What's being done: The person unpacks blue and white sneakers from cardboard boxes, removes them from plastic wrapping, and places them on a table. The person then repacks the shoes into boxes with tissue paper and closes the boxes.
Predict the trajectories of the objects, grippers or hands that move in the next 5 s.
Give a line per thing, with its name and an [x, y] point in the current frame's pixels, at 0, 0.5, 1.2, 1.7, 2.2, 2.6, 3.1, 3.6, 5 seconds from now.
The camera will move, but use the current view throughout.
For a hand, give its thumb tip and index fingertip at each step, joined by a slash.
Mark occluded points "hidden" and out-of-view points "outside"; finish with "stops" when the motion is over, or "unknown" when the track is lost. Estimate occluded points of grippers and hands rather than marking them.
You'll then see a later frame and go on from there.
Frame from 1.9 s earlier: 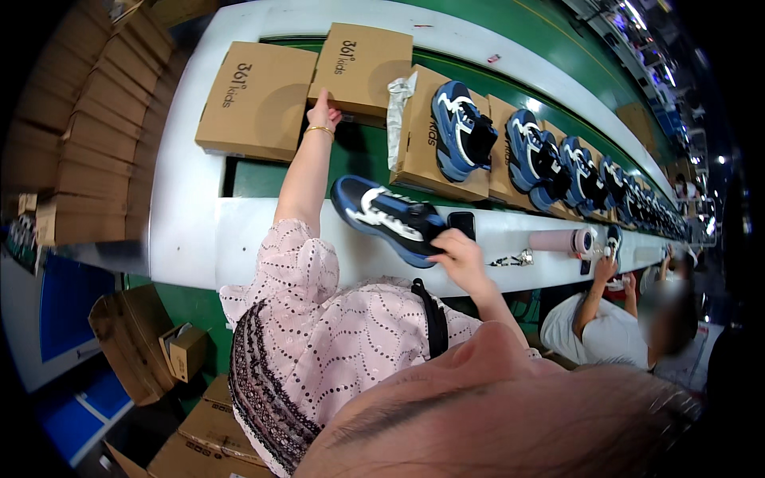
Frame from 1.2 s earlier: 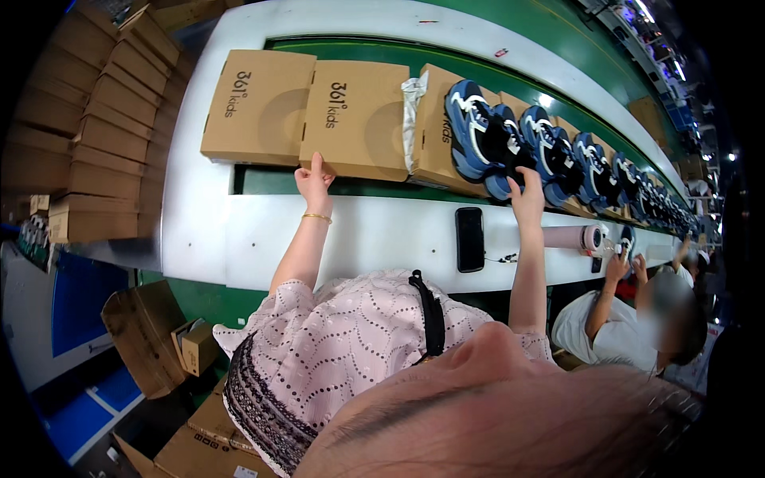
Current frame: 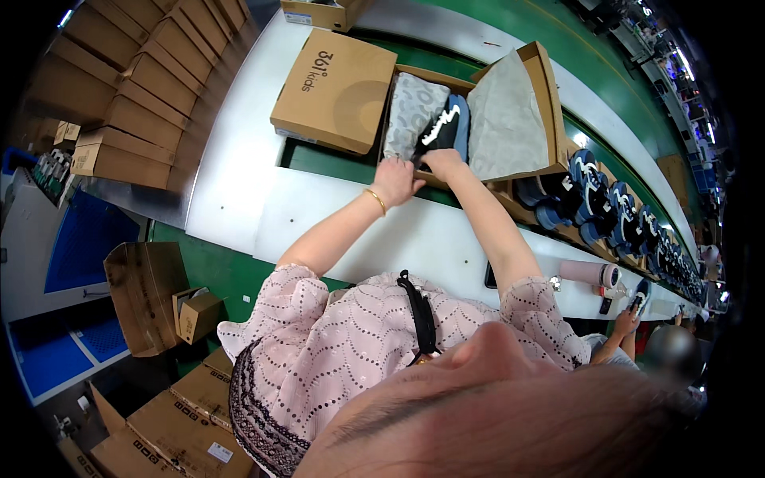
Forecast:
brown 361 kids shoebox: [448, 131] [448, 131] [448, 131] [448, 131] [459, 131] [487, 150] stops
brown 361 kids shoebox: [335, 91] [335, 91] [335, 91] [335, 91] [335, 91] [335, 91] [346, 103] [384, 102] [367, 117]
brown 361 kids shoebox: [320, 12] [320, 12] [320, 12] [320, 12] [320, 12] [271, 56] [266, 61] stops
blue and white sneaker: [445, 129] [469, 108] [511, 130] [551, 156] [594, 172] [496, 146] [461, 129] stops
patterned white tissue paper: [414, 114] [414, 114] [436, 121] [435, 155] [447, 140] hidden hidden hidden hidden
patterned white tissue paper: hidden hidden hidden hidden hidden hidden [334, 90] [371, 98] [360, 104]
left hand: [419, 181]/[403, 168] [416, 173]/[409, 158] [432, 132]/[428, 121] [383, 178]/[379, 131] [428, 168]/[428, 160] [308, 110]/[292, 110] [368, 101]/[367, 91] [343, 146]/[337, 141] [346, 155]/[338, 145]
right hand: [431, 162]/[426, 161] [487, 116]/[492, 107] [547, 174]/[551, 159] [589, 228]/[585, 205] [616, 246]/[613, 224] [530, 174]/[531, 168] [427, 184]/[421, 175] [390, 156]/[392, 155] [376, 146]/[377, 138]

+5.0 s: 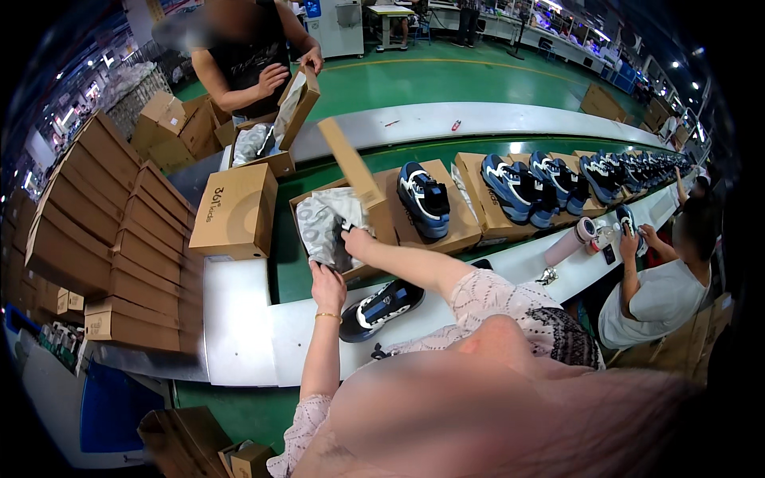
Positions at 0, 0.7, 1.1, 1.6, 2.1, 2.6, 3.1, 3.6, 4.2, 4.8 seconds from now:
brown 361 kids shoebox: [341, 229] [358, 219] [358, 219] [358, 219] [350, 217] [369, 221] stops
brown 361 kids shoebox: [234, 212] [234, 212] [234, 212] [234, 212] [234, 212] [234, 212] [263, 225] [306, 232] stops
blue and white sneaker: [382, 308] [382, 308] [382, 308] [382, 308] [382, 308] [343, 312] [351, 315] [363, 315] [422, 207] [395, 210]
blue and white sneaker: [348, 234] [354, 222] [386, 197] [411, 203] [416, 180] [354, 216] stops
blue and white sneaker: hidden hidden [340, 288] [315, 311] [315, 311] [315, 311] [315, 311] [321, 307] stops
patterned white tissue paper: [326, 223] [319, 211] [326, 203] [326, 203] hidden hidden hidden hidden hidden hidden
left hand: [336, 272]/[325, 266] [334, 246]/[332, 247] [311, 309]/[319, 288] [296, 255]/[274, 226] [341, 265]/[335, 255] [275, 271]/[275, 270] [267, 244]/[267, 251] [329, 321]/[315, 286] [327, 320]/[310, 290] [325, 322]/[310, 292]
right hand: [356, 254]/[354, 246] [377, 225]/[374, 216] [412, 198]/[409, 189] [467, 197]/[457, 188] [448, 200]/[448, 187] [394, 307]/[385, 285] [392, 315]/[402, 290] [404, 325]/[405, 308] [441, 215]/[445, 210] [371, 282]/[368, 264]

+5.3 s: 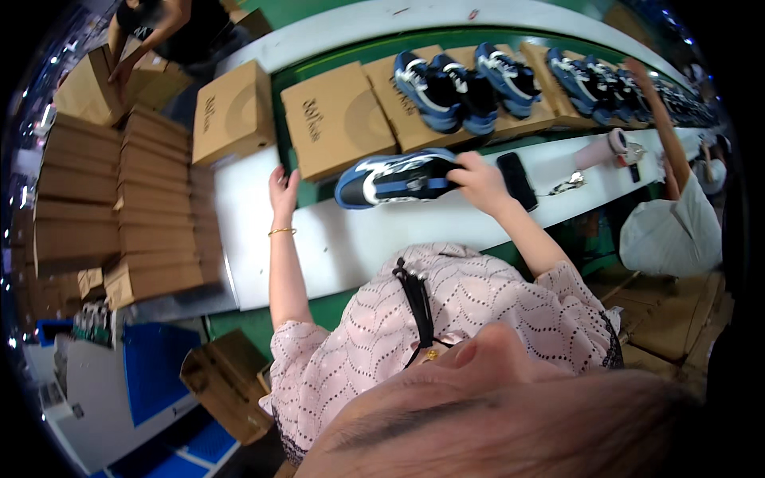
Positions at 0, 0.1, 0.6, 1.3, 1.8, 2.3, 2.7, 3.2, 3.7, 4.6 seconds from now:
brown 361 kids shoebox: [337, 121] [337, 121] [332, 135] [354, 130] [354, 130] [354, 130] [354, 130] [338, 131] [297, 149] [297, 149]
brown 361 kids shoebox: [233, 114] [233, 114] [233, 114] [233, 114] [233, 114] [233, 114] [233, 114] [233, 114] [252, 173] [298, 143]
blue and white sneaker: [400, 178] [453, 130] [551, 92] hidden hidden [517, 93] stops
blue and white sneaker: hidden hidden hidden [344, 133] [333, 130] [314, 146] [357, 135] [452, 85] [283, 145] [283, 145]
blue and white sneaker: hidden hidden hidden hidden hidden hidden [349, 193] [365, 230] [365, 230] [437, 83]
left hand: [303, 170]/[287, 165] [303, 159]/[286, 162] [301, 163]/[295, 159] [339, 177]/[329, 178] [343, 180]/[333, 165] [350, 152]/[334, 137] [326, 231]/[336, 196] [359, 166]/[353, 144] [221, 201]/[202, 201] [280, 137]/[283, 126]
right hand: [464, 186]/[458, 177] [516, 160]/[518, 149] [558, 110]/[566, 102] [370, 161]/[362, 158] [364, 131]/[360, 111] [410, 129]/[415, 103] [489, 109]/[457, 102] [563, 107]/[527, 81] [360, 157]/[358, 144] [450, 125]/[460, 125]

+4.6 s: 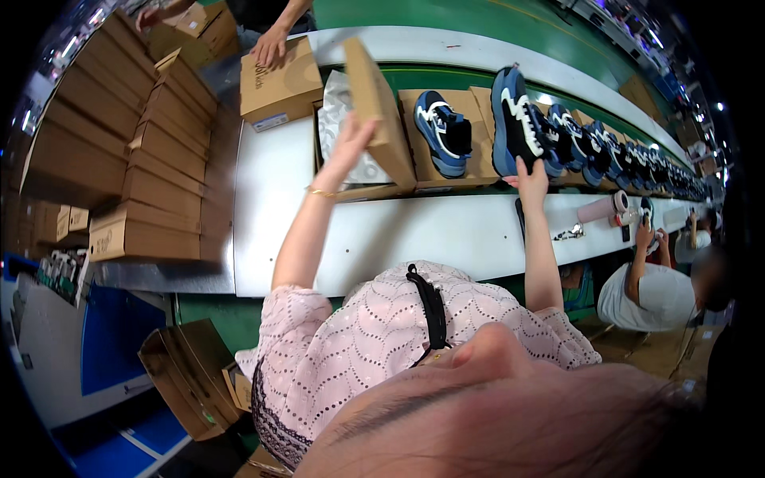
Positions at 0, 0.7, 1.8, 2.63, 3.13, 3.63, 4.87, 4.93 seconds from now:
brown 361 kids shoebox: [362, 137] [355, 144] [379, 143] [379, 143] [367, 135] [366, 149] stops
brown 361 kids shoebox: [281, 84] [281, 84] [281, 84] [281, 84] [281, 84] [252, 139] [296, 149] [295, 149]
blue and white sneaker: [521, 123] [487, 139] stops
blue and white sneaker: hidden [362, 140] [376, 136] [421, 135] [455, 106] [417, 138] stops
blue and white sneaker: hidden hidden hidden [357, 245] [348, 228] [348, 228] [381, 145] [381, 147]
patterned white tissue paper: [341, 131] [341, 131] [332, 139] [358, 134] hidden hidden hidden hidden
left hand: [375, 123]/[370, 115] [359, 180]/[355, 177] [354, 170]/[340, 153] [323, 241]/[346, 220] [366, 181]/[371, 166] [227, 148]/[215, 159] [277, 162]/[272, 157] [275, 161]/[272, 154]
right hand: [514, 160]/[519, 161] [371, 164]/[373, 158] [400, 130]/[400, 131] [489, 145]/[478, 132] [492, 134]/[493, 124] [397, 211]/[394, 200] [430, 179]/[431, 171] [416, 194]/[414, 196]

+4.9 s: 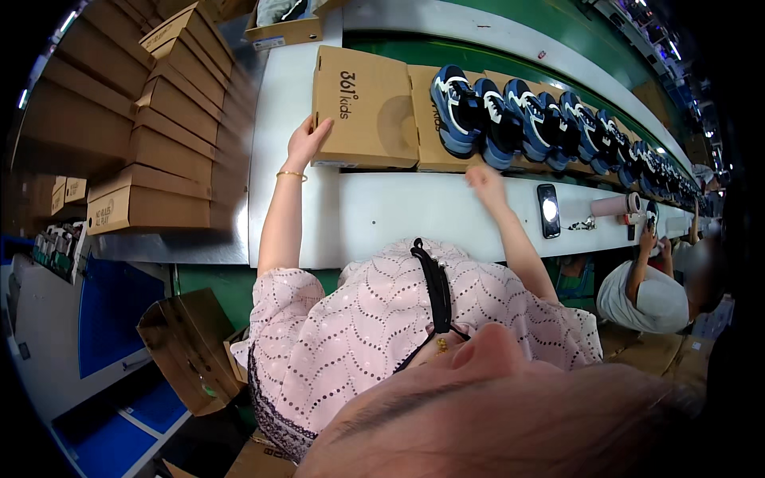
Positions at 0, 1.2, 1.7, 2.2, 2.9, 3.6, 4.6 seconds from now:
brown 361 kids shoebox: [365, 109] [379, 109] [392, 113] stops
brown 361 kids shoebox: [287, 22] [287, 22] [287, 22] [287, 22] [287, 22] [287, 22] [295, 35]
blue and white sneaker: hidden [384, 115] [431, 101] [499, 111] [516, 112] [415, 95] [361, 100]
blue and white sneaker: hidden hidden hidden hidden [373, 209] [373, 209] [436, 127]
patterned white tissue paper: hidden [352, 98] [356, 75] [363, 79] [385, 89] hidden hidden
left hand: [329, 121]/[321, 114] [374, 162]/[362, 156] [361, 128]/[354, 111] [370, 137]/[357, 124] [328, 176]/[320, 144] [301, 131]/[299, 125] [300, 58]/[301, 75]
right hand: [470, 174]/[467, 175] [390, 148]/[385, 135] [438, 106]/[441, 96] [463, 124]/[467, 118] [559, 146]/[541, 130] [440, 121]/[446, 110] [474, 188]/[482, 179]

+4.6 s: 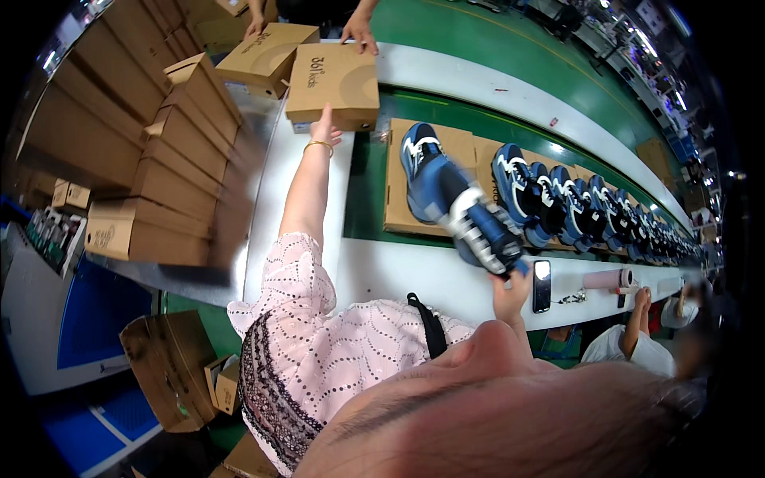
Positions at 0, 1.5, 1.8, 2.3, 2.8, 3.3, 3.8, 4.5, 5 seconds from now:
brown 361 kids shoebox: [333, 85] [351, 172] [353, 181] [348, 193] [348, 193] [348, 193] [363, 170] stops
blue and white sneaker: hidden [370, 154] [375, 158] [380, 155] [440, 128] [500, 149] [462, 180] [382, 154] [382, 154]
blue and white sneaker: hidden hidden hidden hidden [368, 213] [328, 278] [328, 278] [328, 278] [359, 245]
patterned white tissue paper: hidden [336, 142] [336, 142] [333, 135] [329, 165] [374, 169] [352, 182] [381, 226] hidden
left hand: [329, 102]/[326, 118] [347, 206]/[335, 203] [363, 221]/[357, 209] [341, 159]/[332, 140] [334, 235]/[352, 219] [334, 177]/[338, 147] [339, 187]/[350, 177] [337, 192]/[331, 180] [281, 231]/[281, 221]
right hand: [491, 274]/[501, 268] [359, 195]/[354, 196] [366, 186]/[368, 161] [392, 180]/[409, 156] [466, 164]/[483, 148] [539, 198]/[537, 184] [485, 218]/[500, 203] [387, 243]/[390, 227] [400, 241]/[402, 227]

